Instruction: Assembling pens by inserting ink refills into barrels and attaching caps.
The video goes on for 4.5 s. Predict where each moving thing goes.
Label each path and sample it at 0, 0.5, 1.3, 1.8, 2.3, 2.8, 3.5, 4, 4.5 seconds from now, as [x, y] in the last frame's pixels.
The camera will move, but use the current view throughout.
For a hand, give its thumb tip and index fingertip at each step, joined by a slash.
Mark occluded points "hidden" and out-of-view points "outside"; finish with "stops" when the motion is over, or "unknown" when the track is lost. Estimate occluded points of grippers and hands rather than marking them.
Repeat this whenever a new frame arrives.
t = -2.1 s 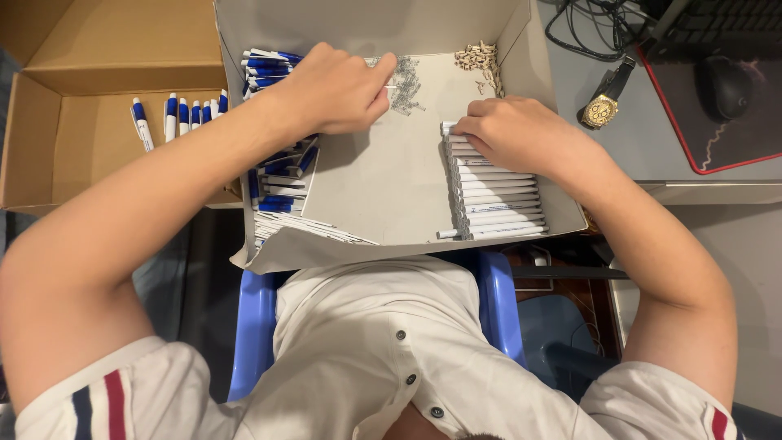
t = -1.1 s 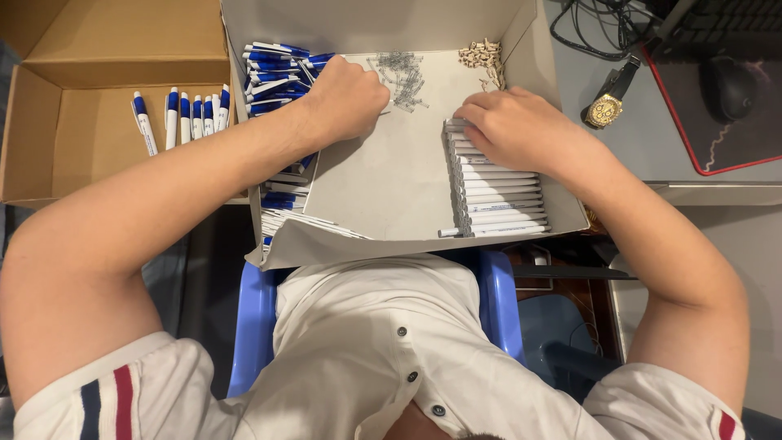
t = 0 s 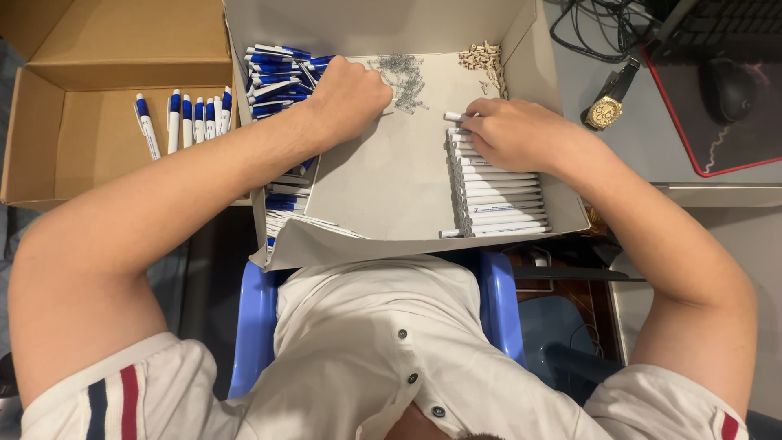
white pen barrel: [457, 117] [457, 115] [455, 102] [465, 106] [460, 170] [455, 191] [455, 194] [463, 190] [466, 205]
thin white ink refill: [387, 114] [386, 112] [371, 110] [376, 116] [392, 146] [415, 193] [416, 195] [419, 181] [418, 196]
left hand: [350, 98]/[361, 111] [345, 97]/[358, 111] [340, 96]/[345, 103] [362, 99]/[355, 94] [413, 181]/[396, 167] [408, 199]/[392, 186] [407, 202]/[395, 188] [422, 208]/[395, 179] [407, 194]/[384, 197]
right hand: [471, 136]/[470, 130] [471, 136]/[465, 130] [479, 115]/[467, 118] [492, 116]/[461, 102] [430, 183]/[434, 167] [437, 194]/[420, 191] [446, 195]/[418, 192] [453, 202]/[445, 191] [437, 202]/[436, 200]

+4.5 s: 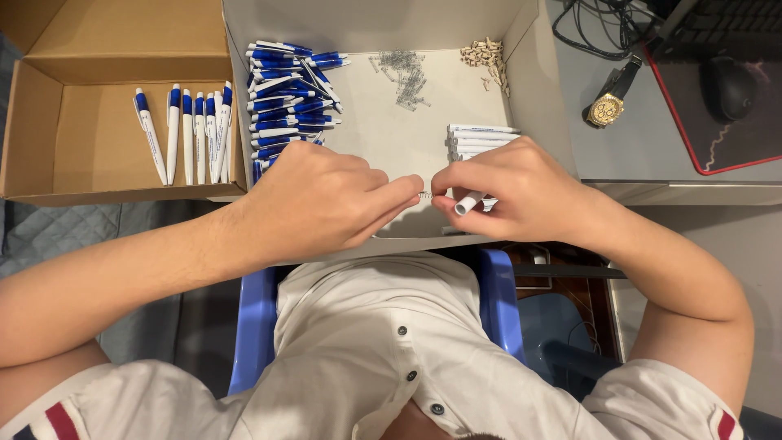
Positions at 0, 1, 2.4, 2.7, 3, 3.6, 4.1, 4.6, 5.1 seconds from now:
white pen barrel: [469, 202] [471, 202] [475, 194] [464, 194] [453, 195] [434, 195] [434, 206] [426, 200] [418, 198]
thin white ink refill: [422, 193] [419, 195] [413, 188] [401, 189] [406, 191] [420, 199] hidden hidden hidden
small metal spring: [429, 194] [429, 195] [427, 186] [413, 189] [416, 191] hidden hidden hidden hidden
left hand: [410, 190]/[387, 193] [412, 197]/[377, 201] [403, 186]/[396, 183] [389, 188]/[380, 185] [398, 190]/[376, 190] [417, 194]/[400, 191] [403, 183]/[391, 204] [400, 205]/[377, 200] [403, 189]/[370, 194]
right hand: [441, 199]/[439, 196] [448, 195]/[444, 196] [432, 192]/[447, 185] [439, 194]/[422, 175] [436, 201]/[416, 183] [429, 210]/[470, 205] [423, 225]/[452, 209] [452, 89]/[470, 95] [494, 81]/[500, 79]

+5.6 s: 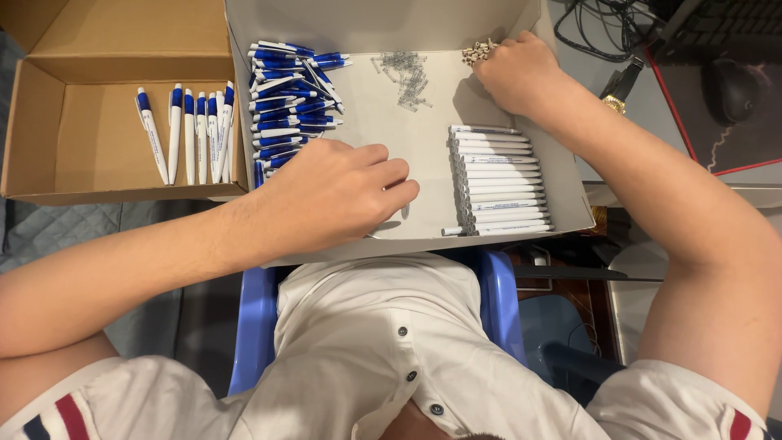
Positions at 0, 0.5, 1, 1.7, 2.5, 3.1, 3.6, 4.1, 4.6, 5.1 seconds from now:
left hand: [380, 182]/[374, 197] [373, 177]/[377, 198] [373, 180]/[380, 198] [369, 184]/[378, 201] [367, 188]/[376, 203] [408, 207]/[404, 200] [411, 218]/[381, 216] [400, 213]/[387, 215] [389, 204]/[384, 197] [197, 96]/[199, 85]
right hand: [509, 79]/[501, 83] [497, 77]/[496, 78] [482, 82]/[489, 76] [502, 77]/[495, 77] [491, 67]/[497, 61] [421, 177]/[422, 171] [416, 206]/[417, 206] [407, 209]/[418, 209] [408, 206]/[417, 209] [414, 206]/[398, 193]

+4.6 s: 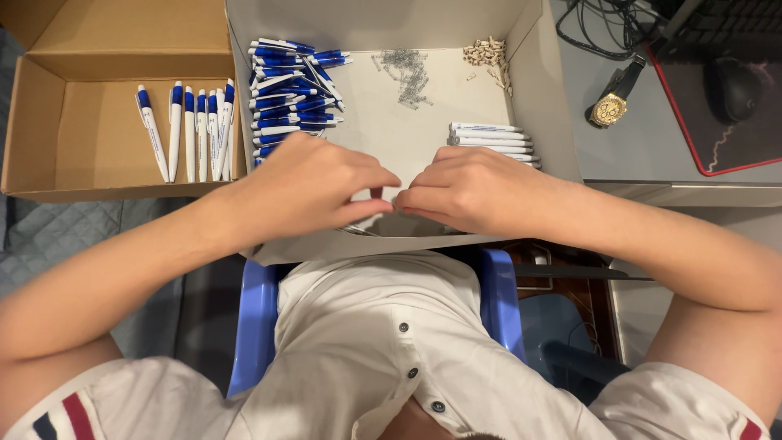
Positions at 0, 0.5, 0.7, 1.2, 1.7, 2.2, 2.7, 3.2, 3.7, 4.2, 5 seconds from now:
white pen barrel: hidden hidden hidden hidden hidden hidden hidden [474, 193] [490, 188] [486, 200] [490, 207]
blue pen cap with white clip: [314, 148] [314, 148] [314, 148] [314, 148] [314, 148] [314, 148] [314, 148] [320, 148] [327, 149] [340, 143] [391, 193]
left hand: [388, 201]/[383, 195] [194, 92]/[196, 80] [158, 109]/[138, 95] [165, 127]/[143, 124] [152, 127]/[144, 123] [157, 98]/[123, 80] [305, 123]/[292, 124] [298, 152]/[296, 148] [294, 149]/[295, 148] [328, 148]/[311, 132] [370, 196]/[376, 183]
right hand: [406, 204]/[416, 207] [413, 204]/[397, 190] [410, 206]/[400, 194] [406, 207]/[391, 196] [403, 202]/[391, 188] [404, 199]/[391, 188] [403, 205]/[388, 193] [424, 187]/[407, 179] [468, 171]/[431, 165] [449, 190]/[441, 185] [441, 172]/[438, 169]

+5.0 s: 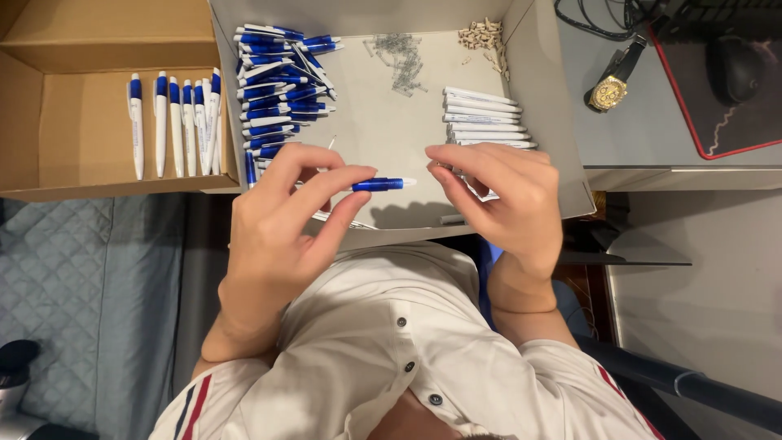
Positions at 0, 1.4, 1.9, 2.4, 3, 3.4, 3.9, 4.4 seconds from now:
white pen barrel: [486, 196] hidden hidden [442, 194] [431, 191] [430, 189] [423, 191] [442, 167]
blue pen cap with white clip: [379, 185] [401, 186] [405, 185] [411, 190] [404, 189] [401, 187] [405, 192] [355, 179]
left hand: [362, 187]/[367, 174] [393, 193]/[398, 180] [395, 193]/[401, 177] [402, 201]/[406, 186] [402, 199]/[404, 182] [402, 197]/[405, 183] [408, 197]/[417, 182] [377, 180]/[379, 170]
right hand: [436, 161]/[432, 158] [425, 188]/[416, 175] [423, 189]/[416, 166] [419, 193]/[413, 164] [436, 187]/[424, 172] [434, 187]/[426, 176] [423, 189]/[426, 184] [481, 165]/[485, 150]

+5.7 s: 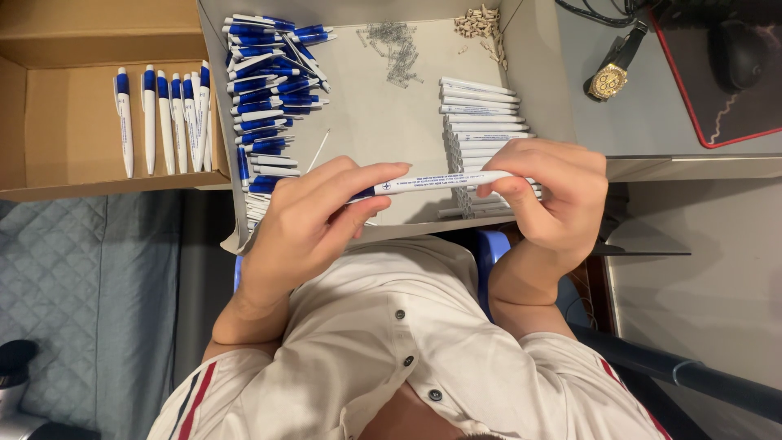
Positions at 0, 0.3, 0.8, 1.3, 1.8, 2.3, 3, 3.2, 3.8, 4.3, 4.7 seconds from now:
left hand: [385, 199]/[402, 169] [387, 202]/[405, 170] [390, 203]/[406, 178] [389, 196]/[393, 178] [377, 192]/[379, 183] [385, 198]/[388, 181] [393, 204]/[405, 173] [393, 204]/[405, 172] [390, 201]/[405, 173] [381, 192]/[394, 170] [372, 182]/[389, 164]
right hand: [502, 174]/[484, 181] [507, 173]/[495, 196] [508, 164]/[509, 212] [512, 165]/[493, 208] [478, 161]/[478, 152] [477, 159]/[474, 159] [493, 166]/[492, 197] [496, 168]/[495, 199] [491, 166]/[507, 208] [480, 165]/[505, 215] [486, 156]/[507, 211]

